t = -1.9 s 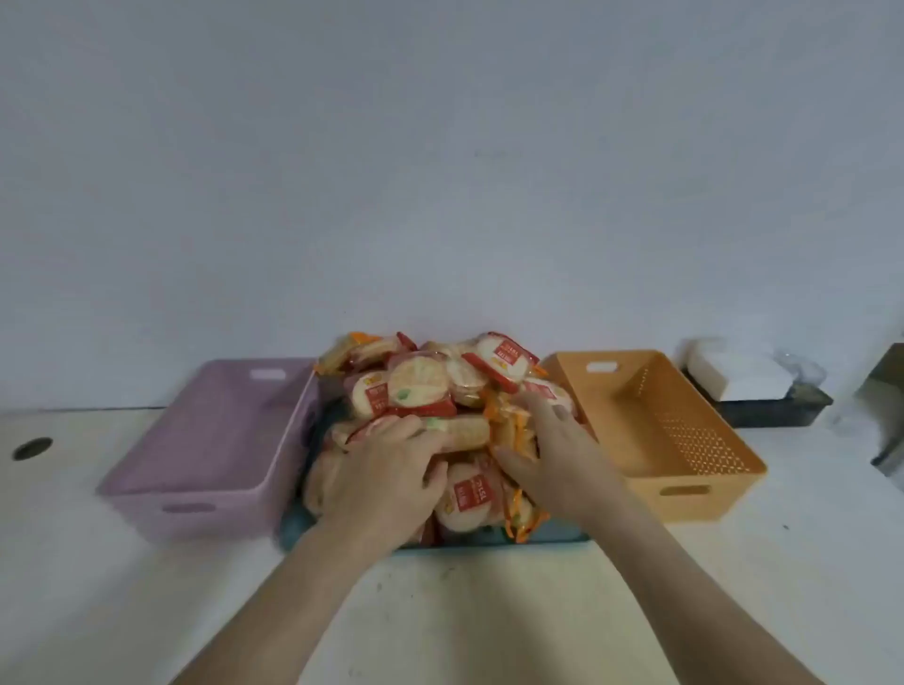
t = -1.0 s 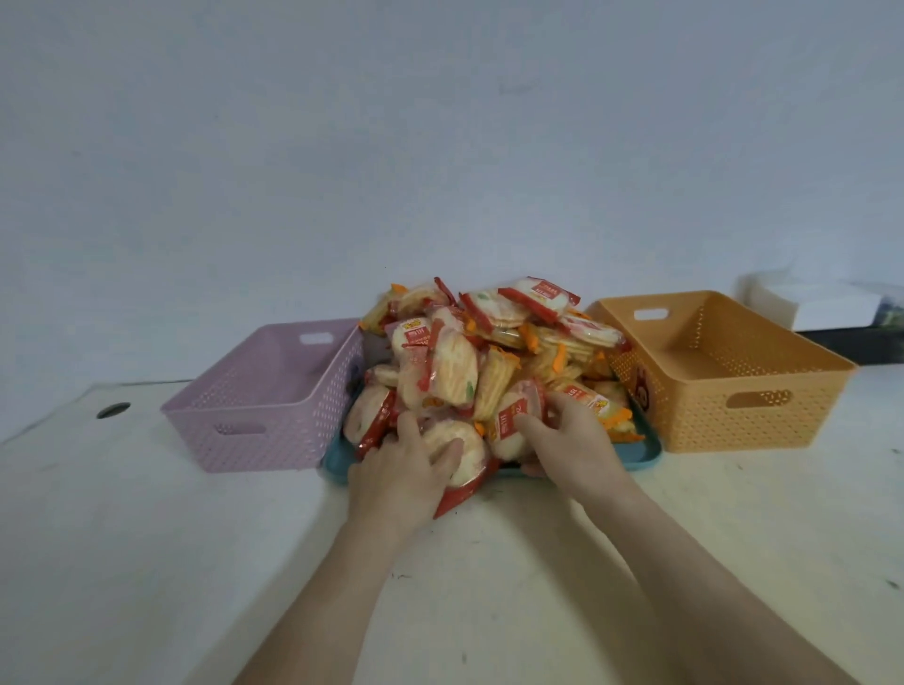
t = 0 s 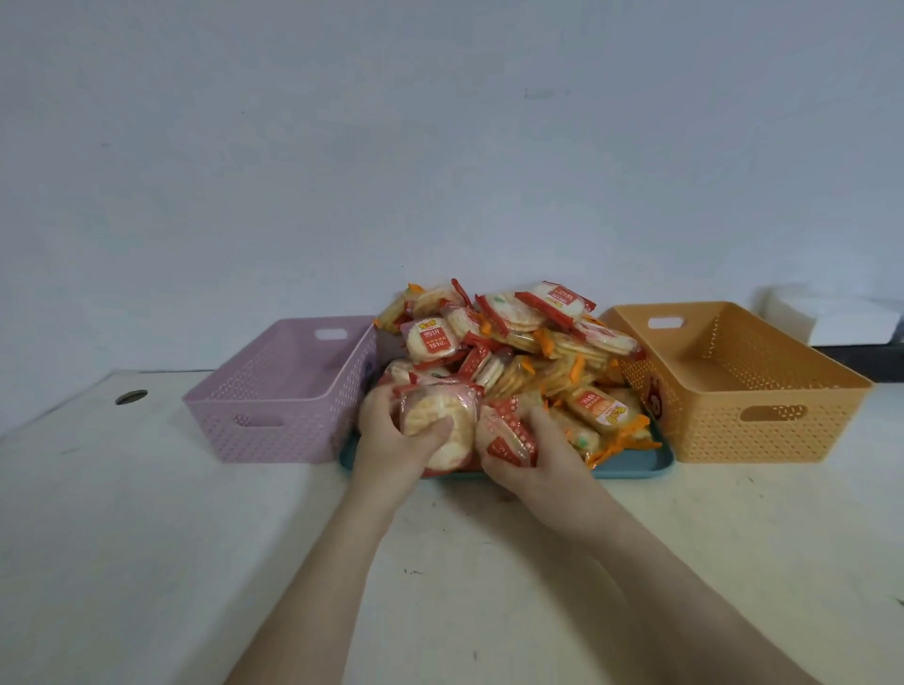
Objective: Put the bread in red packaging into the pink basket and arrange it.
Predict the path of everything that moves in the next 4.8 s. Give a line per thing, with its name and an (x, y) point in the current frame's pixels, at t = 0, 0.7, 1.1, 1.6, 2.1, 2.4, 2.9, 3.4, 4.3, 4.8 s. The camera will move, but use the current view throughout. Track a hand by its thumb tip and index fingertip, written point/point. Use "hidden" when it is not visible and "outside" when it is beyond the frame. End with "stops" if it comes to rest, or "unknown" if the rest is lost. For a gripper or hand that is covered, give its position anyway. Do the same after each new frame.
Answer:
bunch of red-wrapped round breads: (438, 424) (478, 430) (371, 326) (276, 383) (276, 383) (276, 383) (276, 383) (276, 383) (276, 383) hidden
bunch of red-wrapped round breads: hidden (381, 430) (381, 430) (381, 430) (428, 396) (413, 399) (385, 366) (415, 424) (394, 349) (282, 352)
left hand: (459, 419)/(417, 386) (485, 419)/(476, 396) (362, 300)/(304, 298) (313, 355)/(337, 318) (420, 415)/(407, 373) (426, 413)/(430, 400) (400, 352)/(402, 352) (449, 428)/(421, 399) (408, 336)/(366, 309) (276, 334)/(258, 299)
right hand: (476, 460)/(492, 427) (482, 428)/(509, 387) (411, 269)/(396, 318) (417, 354)/(411, 339) (445, 414)/(445, 387) (437, 394)/(455, 360) (456, 366)/(481, 404) (437, 469)/(473, 396) (415, 330)/(400, 345) (344, 334)/(376, 323)

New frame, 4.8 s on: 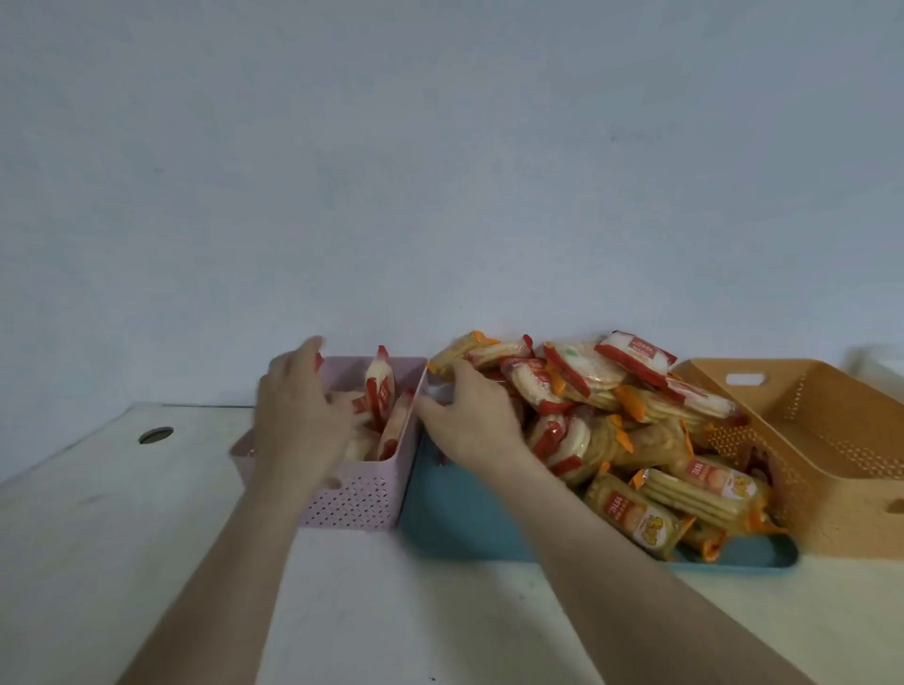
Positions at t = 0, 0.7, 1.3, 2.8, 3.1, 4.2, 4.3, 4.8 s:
red-wrapped round bread: hidden (485, 464) (322, 408) hidden hidden hidden hidden hidden
red-wrapped round bread: hidden (524, 429) (376, 394) hidden hidden hidden hidden hidden
red-wrapped round bread: hidden hidden hidden (553, 655) (533, 624) (546, 611) (539, 611) (542, 644)
red-wrapped round bread: hidden hidden hidden outside outside outside (645, 674) outside
left hand: (340, 386)/(320, 345) (514, 476)/(484, 425) (304, 393)/(295, 391) (589, 629)/(579, 560) (565, 680)/(562, 514) (550, 639)/(570, 597) (540, 629)/(580, 587) (534, 637)/(545, 606)
right hand: (416, 388)/(443, 373) (546, 455)/(518, 407) (385, 376)/(385, 402) (665, 622)/(612, 488) (619, 663)/(584, 567) (663, 623)/(642, 604) (665, 617)/(618, 565) (710, 641)/(657, 593)

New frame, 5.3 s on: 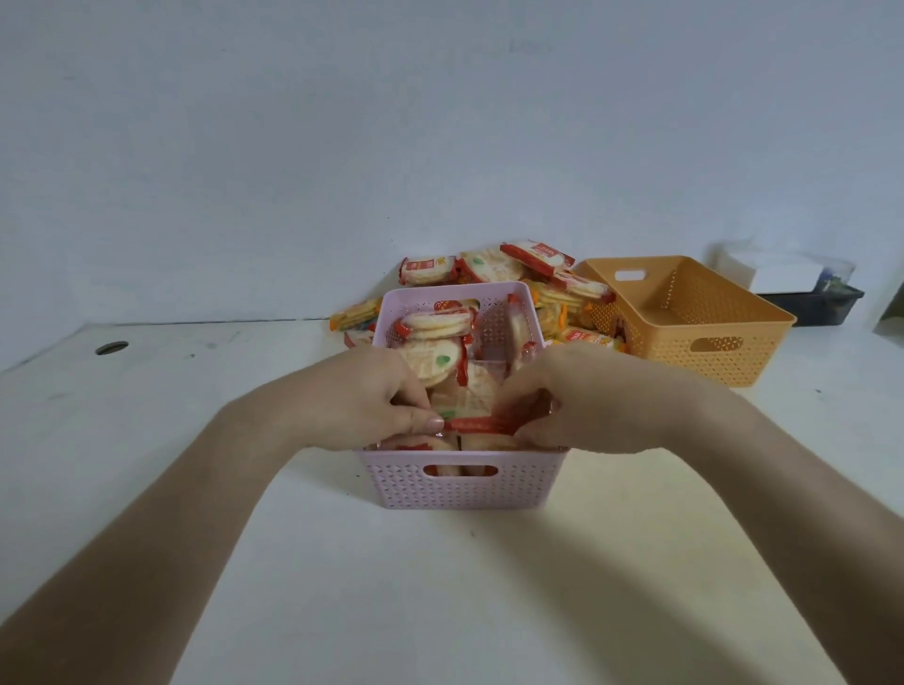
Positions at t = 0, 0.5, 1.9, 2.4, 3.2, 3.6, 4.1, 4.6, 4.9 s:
red-wrapped round bread: (487, 435) (521, 438) stops
red-wrapped round bread: hidden (529, 390) (519, 408) (496, 426) hidden hidden hidden hidden hidden
red-wrapped round bread: (428, 362) (428, 362) (428, 362) (422, 361) (415, 360) (404, 346) (432, 426) (424, 436) hidden
red-wrapped round bread: hidden hidden hidden hidden (474, 390) (484, 372) (473, 364) (462, 387) (489, 396)
left hand: (445, 421)/(434, 442) (497, 423)/(468, 461) (444, 412)/(475, 419) (431, 384)/(458, 369) (397, 375)/(448, 321) (381, 349)/(423, 286) (448, 420)/(480, 412) (455, 373)/(451, 355) (451, 401)/(462, 389)
right hand: (508, 428)/(486, 429) (555, 373)/(478, 347) (503, 362)/(475, 377) (458, 396)/(472, 400) (500, 365)/(490, 345) (504, 353)/(480, 322) (470, 349)/(464, 321) (450, 389)/(434, 373) (497, 346)/(457, 344)

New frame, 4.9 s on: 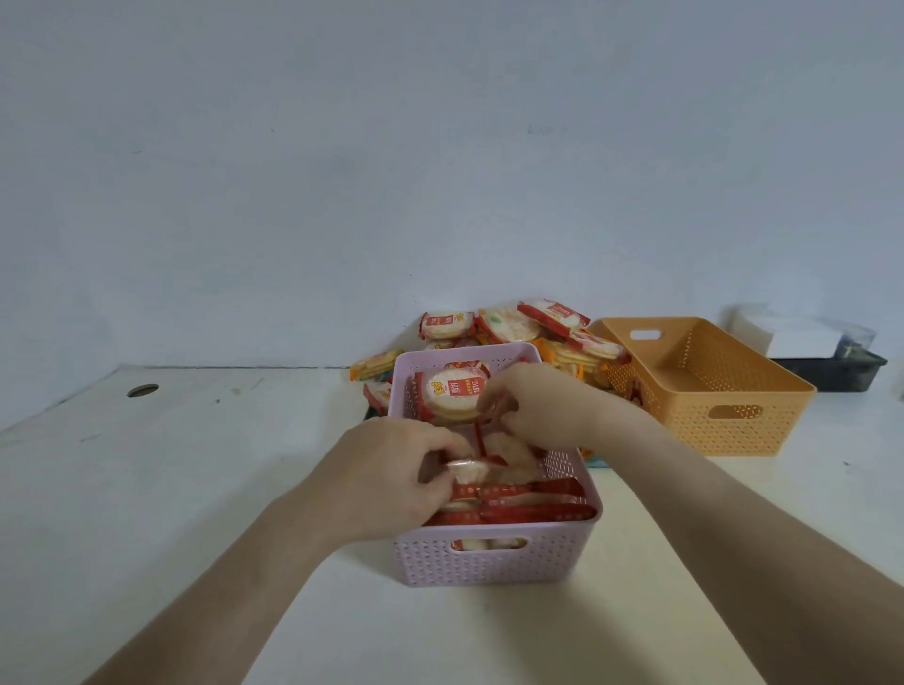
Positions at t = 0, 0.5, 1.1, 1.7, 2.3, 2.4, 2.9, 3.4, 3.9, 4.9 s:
red-wrapped round bread: hidden hidden hidden hidden (460, 437) (457, 442) (463, 431) (455, 458) (458, 471) (435, 476)
red-wrapped round bread: hidden hidden (500, 400) (500, 400) (497, 400) (494, 408) (525, 391) (500, 449) (500, 472) (529, 461)
left hand: (469, 466)/(480, 453) (489, 457)/(473, 469) (469, 440)/(467, 458) (457, 455)/(475, 466) (467, 444)/(480, 425) (468, 443)/(482, 425) (449, 432)/(484, 408) (455, 444)/(448, 454) (471, 461)/(460, 462) (452, 406)/(453, 367)
right hand: (515, 409)/(475, 405) (483, 440)/(479, 404) (503, 458)/(495, 448) (492, 455)/(509, 473) (481, 430)/(501, 391) (488, 433)/(497, 386) (504, 364)/(507, 354) (514, 436)/(510, 433) (471, 476)/(504, 472) (467, 384)/(477, 393)

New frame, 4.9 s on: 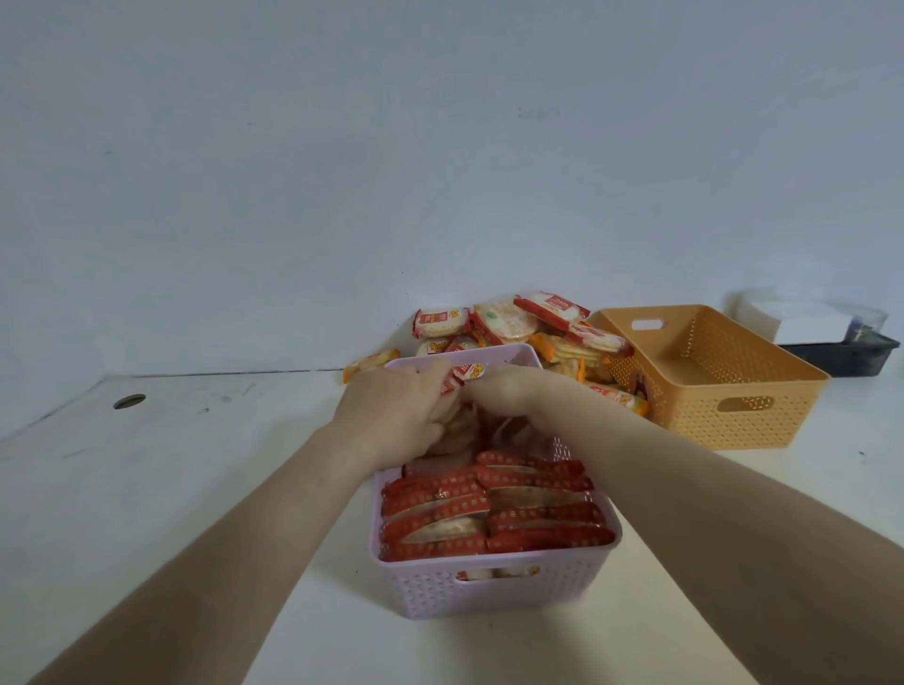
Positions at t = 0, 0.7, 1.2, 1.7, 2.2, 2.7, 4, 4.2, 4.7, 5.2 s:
pink perforated basket: (484, 489) (484, 489) (484, 489) (484, 489) (484, 489) (484, 489) (507, 524) (510, 504) stops
red-wrapped round bread: (445, 403) (431, 375) (446, 449) (429, 456) (429, 456) (429, 456) hidden hidden hidden hidden
red-wrapped round bread: (501, 427) (513, 386) (521, 436) (521, 449) (521, 449) hidden hidden hidden hidden hidden
red-wrapped round bread: hidden hidden hidden hidden (439, 408) (439, 411) (461, 513) (455, 495) hidden hidden
red-wrapped round bread: hidden hidden hidden hidden (490, 403) (515, 410) (542, 483) (559, 473) hidden hidden
bunch of red-wrapped round breads: hidden hidden (549, 309) (549, 309) (549, 309) (549, 309) (549, 309) (549, 309) (534, 315) (503, 269)
left hand: (447, 410)/(448, 368) (417, 387)/(446, 324) (470, 455)/(468, 464) (464, 420)/(455, 396) (460, 404)/(464, 369) (458, 412)/(460, 400) (519, 478)/(473, 491) (511, 372)/(476, 406) (513, 362)/(514, 300) (457, 353)/(424, 311)
right hand: (463, 386)/(474, 394) (493, 360)/(471, 321) (488, 414)/(481, 417) (469, 424)/(453, 385) (480, 390)/(462, 351) (497, 389)/(490, 394) (521, 428)/(543, 467) (563, 323)/(547, 327) (538, 328)/(535, 289) (506, 236)/(498, 250)

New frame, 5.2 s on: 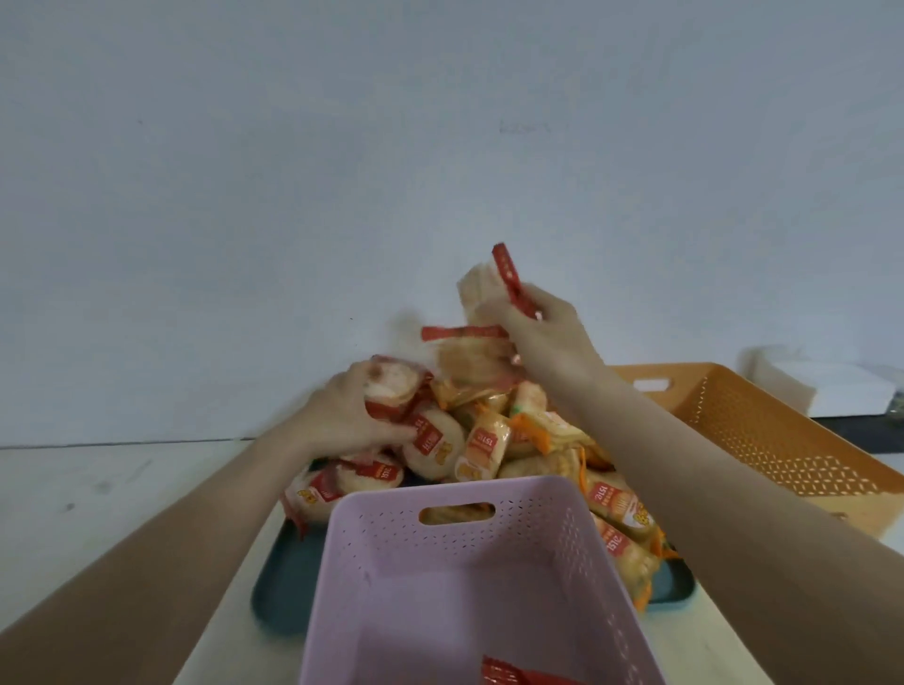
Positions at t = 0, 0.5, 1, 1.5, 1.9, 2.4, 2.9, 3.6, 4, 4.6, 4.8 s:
bunch of red-wrapped round breads: (394, 387) (363, 412) (339, 300) (395, 622) (389, 608) (389, 608) (389, 608) hidden hidden hidden hidden
bunch of red-wrapped round breads: (480, 325) (431, 430) (435, 324) (530, 597) (528, 606) (528, 606) (528, 606) hidden hidden hidden hidden
red-wrapped round bread: (318, 494) (318, 494) (318, 494) (325, 500) (331, 504) (333, 442) (391, 478) (417, 622) (367, 588) (411, 682) (409, 660)
bunch of red-wrapped round breads: (432, 442) (432, 442) (432, 442) (432, 442) (395, 431) (388, 391) (470, 431) (522, 464) (540, 455) (494, 523) (499, 517)
left hand: (419, 433)/(379, 370) (376, 408)/(388, 401) (336, 297)/(363, 298) outside/(449, 510) (380, 485)/(352, 481) (354, 441)/(341, 417) (430, 400)/(425, 404) (458, 627)/(442, 504) (412, 584)/(397, 503) outside/(447, 680) outside/(427, 640)
right hand: (486, 285)/(475, 303) (417, 449)/(428, 381) (420, 325)/(429, 302) (496, 650)/(445, 468) (404, 425)/(401, 375) (379, 396)/(392, 379) (508, 477)/(466, 405) (500, 471)/(535, 399) (538, 410)/(538, 408) (476, 520)/(456, 456) (478, 529)/(473, 441)

